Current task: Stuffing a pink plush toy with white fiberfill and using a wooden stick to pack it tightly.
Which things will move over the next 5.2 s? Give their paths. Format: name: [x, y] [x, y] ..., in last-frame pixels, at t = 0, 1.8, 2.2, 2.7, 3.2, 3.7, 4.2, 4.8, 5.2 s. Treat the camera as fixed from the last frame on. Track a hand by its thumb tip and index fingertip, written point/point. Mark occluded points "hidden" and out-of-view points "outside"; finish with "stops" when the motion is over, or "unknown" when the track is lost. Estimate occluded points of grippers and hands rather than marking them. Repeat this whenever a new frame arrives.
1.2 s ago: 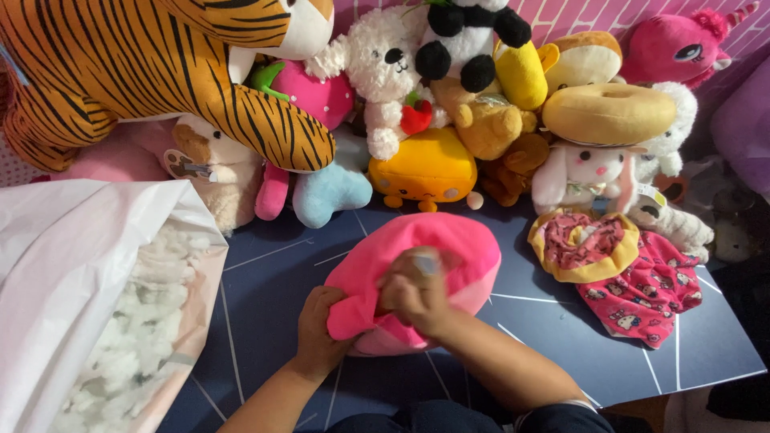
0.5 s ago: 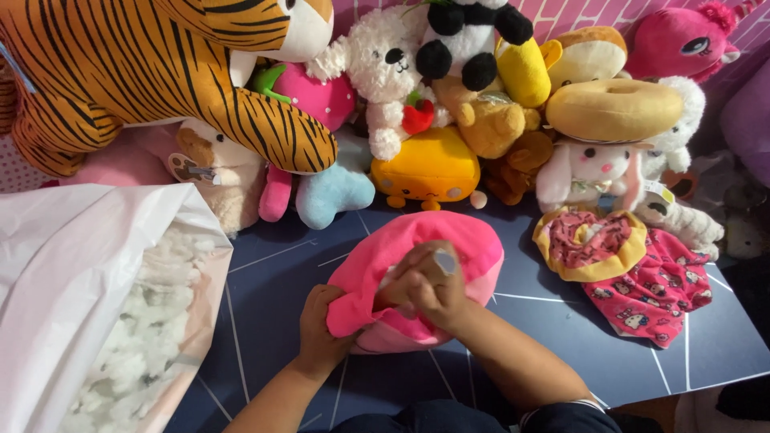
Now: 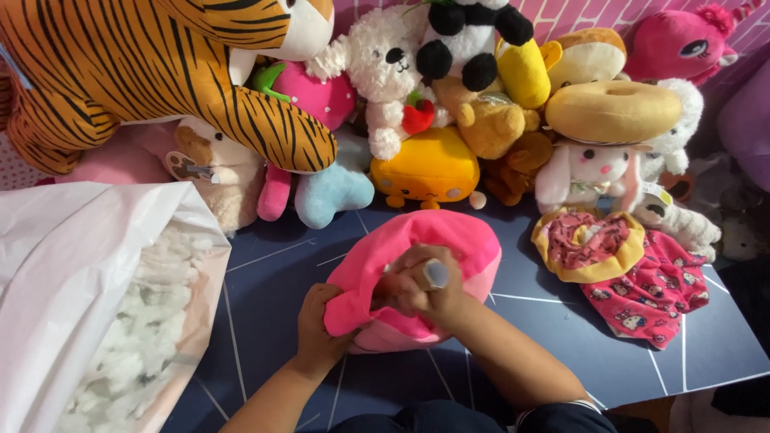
brown tube-shaped stuffing stick: [414, 280] [417, 273] [462, 275] [482, 295] [453, 269] [441, 262] [434, 262] [432, 264] [465, 288]
left hand: [373, 322]/[347, 297] [371, 324]/[344, 298] [376, 337]/[348, 301] [376, 336]/[345, 302] [377, 333]/[349, 300] [375, 330]/[348, 301] [375, 331]/[350, 301] [377, 335]/[350, 301] [379, 337]/[350, 303]
right hand: [397, 281]/[405, 264] [405, 266]/[415, 256] [457, 282]/[469, 261] [486, 306]/[507, 282] [446, 275]/[455, 255] [425, 263]/[437, 247] [416, 260]/[430, 248] [418, 263]/[413, 263] [474, 291]/[476, 267]

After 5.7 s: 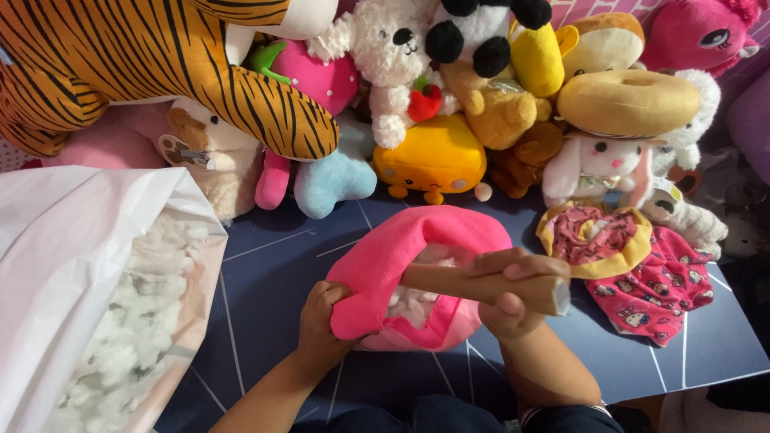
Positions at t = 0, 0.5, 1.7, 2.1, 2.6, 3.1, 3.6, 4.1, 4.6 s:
brown tube-shaped stuffing stick: [484, 286] [463, 292] [455, 297] [428, 300] [419, 307] [444, 296] [452, 298] [478, 310] [458, 297]
right hand: [499, 295]/[507, 270] [473, 305]/[477, 277] [457, 310]/[462, 284] [419, 308]/[422, 282] [406, 314]/[410, 288] [450, 303]/[456, 277] [459, 299]/[462, 273] [497, 318]/[501, 292] [470, 302]/[469, 264]

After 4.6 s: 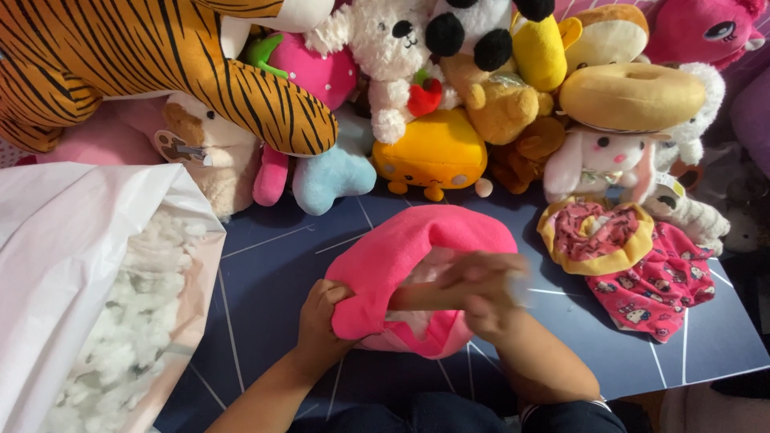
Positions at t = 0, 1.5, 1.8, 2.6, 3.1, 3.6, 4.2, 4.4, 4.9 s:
brown tube-shaped stuffing stick: [457, 295] [427, 270] [486, 297] [446, 281] [456, 293] [463, 299] [455, 300] [452, 295] [459, 304]
right hand: [470, 300]/[469, 261] [407, 273]/[418, 259] [478, 319]/[491, 284] [426, 298]/[439, 273] [441, 314]/[458, 283] [448, 323]/[465, 292] [442, 327]/[458, 291] [434, 314]/[453, 287] [442, 327]/[463, 298]

